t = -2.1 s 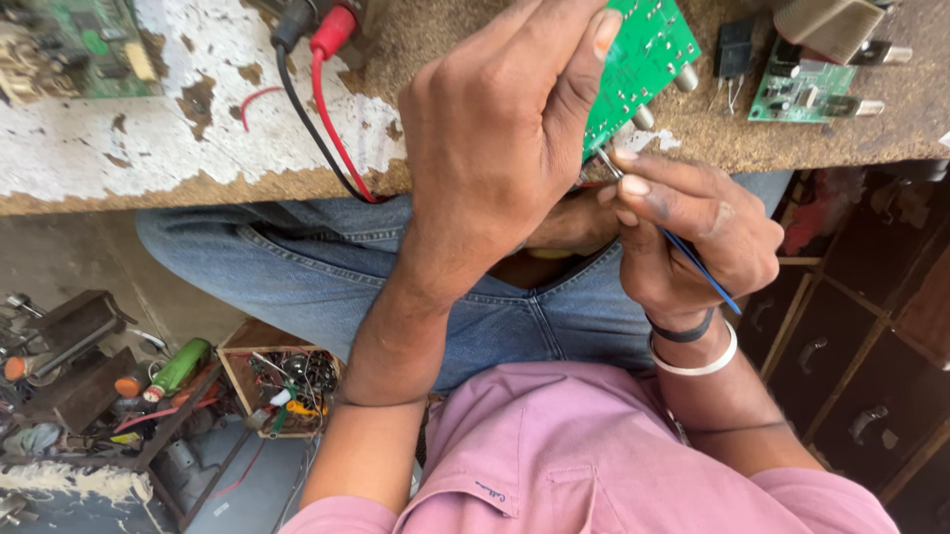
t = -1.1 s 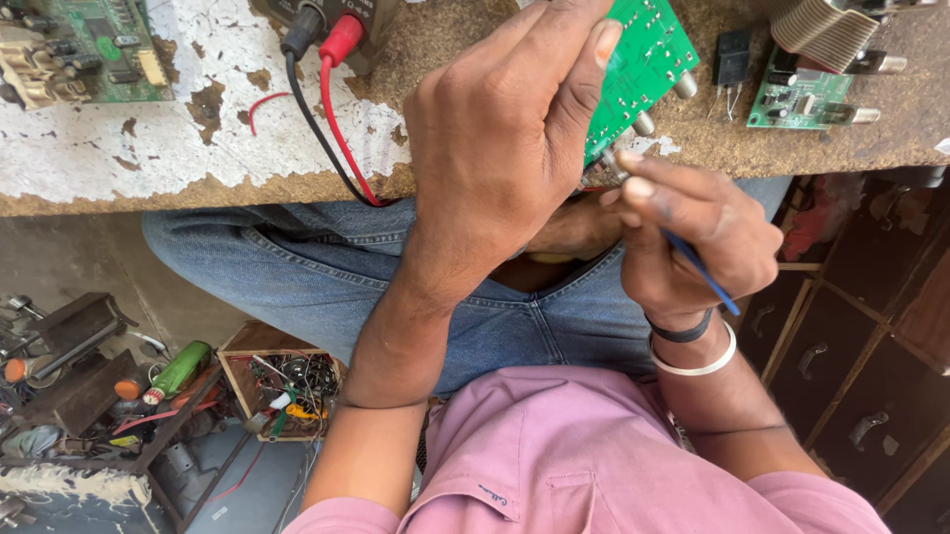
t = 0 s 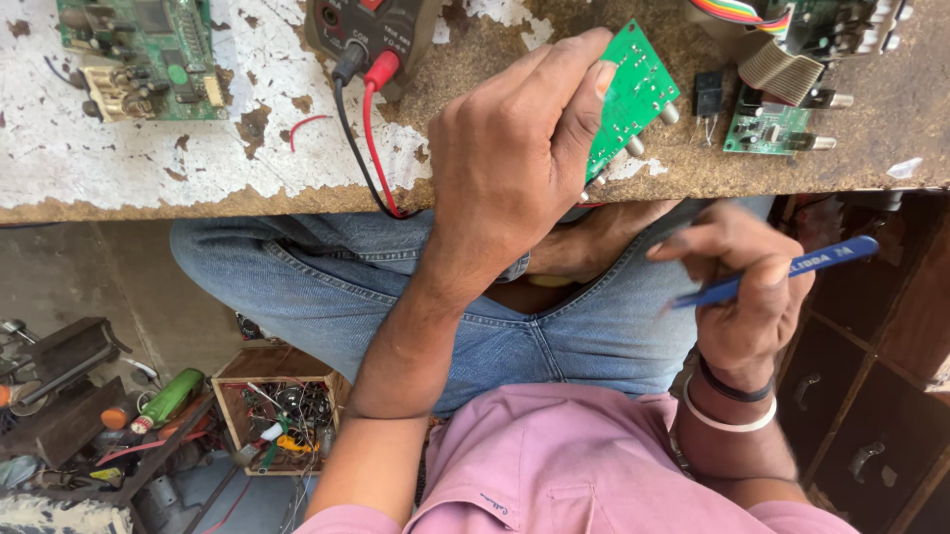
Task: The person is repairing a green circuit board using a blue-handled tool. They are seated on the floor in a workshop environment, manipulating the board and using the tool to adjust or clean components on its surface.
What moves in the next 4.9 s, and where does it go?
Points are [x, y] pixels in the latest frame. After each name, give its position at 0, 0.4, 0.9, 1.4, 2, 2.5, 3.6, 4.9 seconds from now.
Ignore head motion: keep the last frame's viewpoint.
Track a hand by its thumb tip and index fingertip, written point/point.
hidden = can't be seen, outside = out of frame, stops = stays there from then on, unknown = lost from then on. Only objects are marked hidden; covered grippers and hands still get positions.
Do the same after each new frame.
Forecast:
blue-handled tweezers: [769, 274] [707, 246] [665, 246] [667, 258] [671, 262] [661, 263] [667, 258] [670, 254]
right hand: [778, 280]/[671, 249] [649, 225]/[675, 191] [610, 213]/[636, 202] [607, 216]/[618, 208] [619, 214]/[625, 206] [624, 212]/[619, 211] [623, 207]/[619, 211] [625, 214]/[617, 213]

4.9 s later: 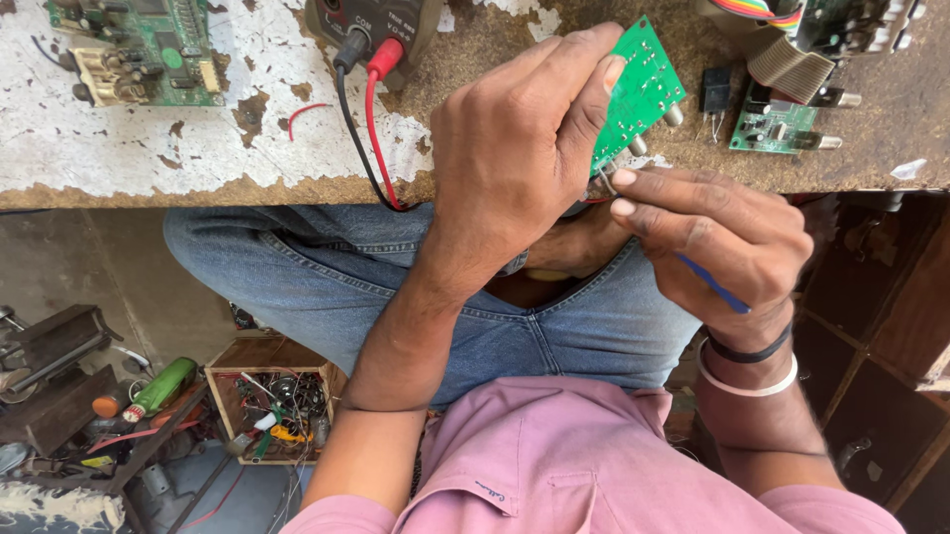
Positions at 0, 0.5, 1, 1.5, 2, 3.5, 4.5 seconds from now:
blue-handled tweezers: [675, 251] [679, 252] [672, 247] [682, 237] [677, 241] [687, 233] [684, 228]
right hand: [630, 209]/[622, 208] [632, 215]/[621, 210] [635, 216]/[619, 210] [624, 200]/[634, 196] [616, 218]/[633, 211] [619, 192]/[649, 194] [625, 187]/[653, 191]

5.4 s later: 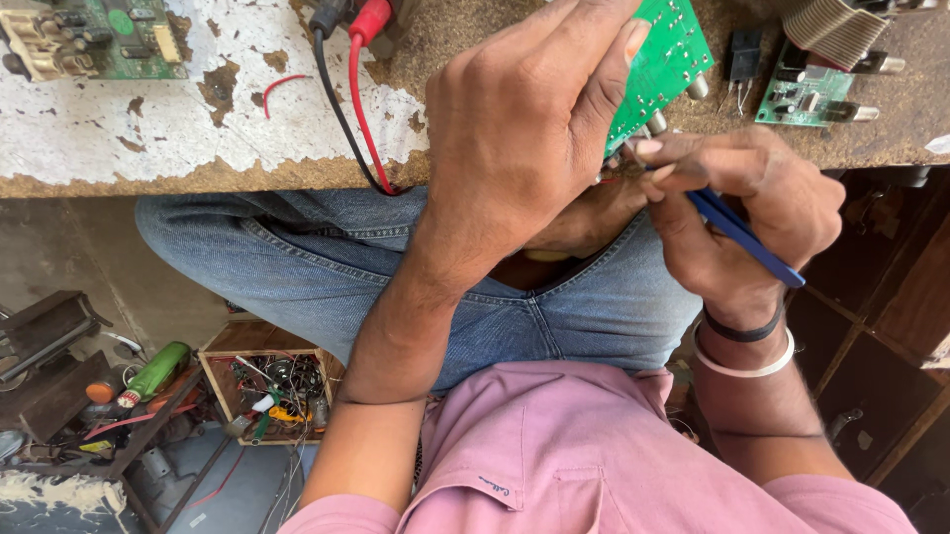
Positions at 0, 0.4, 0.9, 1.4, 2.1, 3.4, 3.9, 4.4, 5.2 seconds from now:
green circuit board with metal knobs: [635, 70] [645, 65] [673, 55] [679, 55] [677, 54] [669, 61] stops
blue-handled tweezers: [712, 212] [716, 216] [727, 215] [727, 215] [732, 214] [739, 213] [734, 218] stops
left hand: [623, 44]/outside [643, 26]/outside [661, 23]/outside [667, 18]/outside [665, 15]/outside [683, 60]/outside [684, 62]/outside [683, 52]/outside [686, 52]/outside
right hand: [641, 168]/[673, 173] [636, 177]/[674, 176] [650, 171]/[684, 173] [650, 177]/[683, 174] [657, 171]/[685, 168] [663, 174]/[691, 171] [656, 180]/[688, 175] stops

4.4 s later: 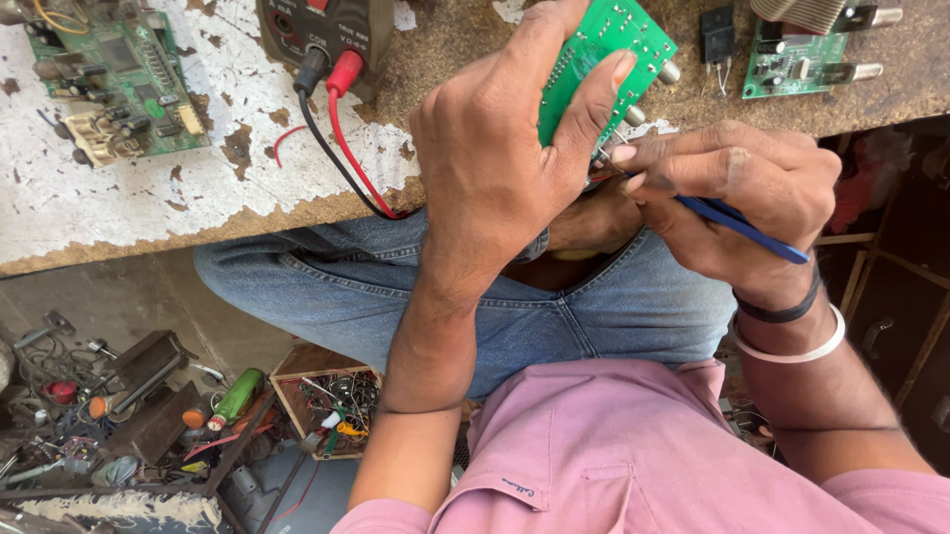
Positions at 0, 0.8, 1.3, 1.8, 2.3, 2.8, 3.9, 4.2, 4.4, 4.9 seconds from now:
blue-handled tweezers: [702, 209] [702, 213] [708, 213] [698, 217] [700, 212] [658, 253] [705, 231] [713, 220] [721, 222] [702, 224]
left hand: [620, 64]/[587, 1] [621, 64]/outside [623, 74]/[597, 6] [616, 73]/[592, 3] [618, 64]/[583, 18] [621, 53]/[601, 4] [616, 54]/[597, 25] [615, 55]/[589, 19] stops
right hand: [624, 183]/[651, 175] [625, 187]/[652, 182] [632, 180]/[664, 177] [622, 184]/[648, 178] [639, 178]/[664, 179] [645, 244]/[611, 152] [619, 187]/[644, 167] [617, 188]/[645, 166] [618, 184]/[647, 171] [607, 187]/[634, 176]

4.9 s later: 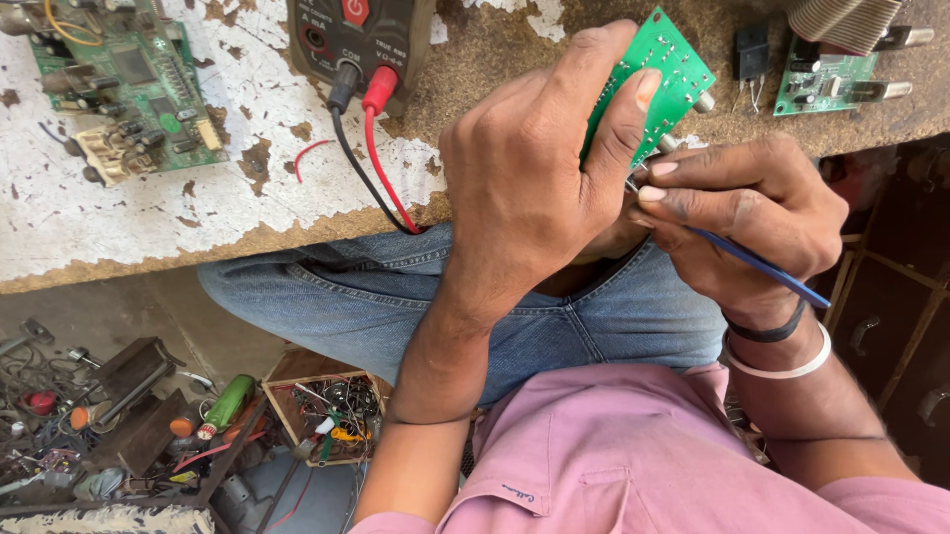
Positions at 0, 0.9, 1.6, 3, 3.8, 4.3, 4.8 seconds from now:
green circuit board with metal knobs: [641, 93] [646, 93] [643, 92] [648, 89] [635, 72] [635, 82] [638, 92]
blue-handled tweezers: [724, 243] [723, 242] [713, 246] [721, 237] [818, 181] [752, 208] [735, 226]
left hand: [639, 87]/[624, 48] [640, 89]/[625, 48] [644, 90]/[630, 46] [646, 86]/[633, 43] [638, 74]/[597, 19] [650, 87]/[605, 22] [642, 85]/[617, 41]
right hand: [630, 205]/[657, 196] [630, 197]/[658, 194] [622, 202]/[653, 201] [630, 200]/[663, 191] [737, 181]/[740, 117] [668, 173]/[698, 148] [659, 182]/[682, 177]

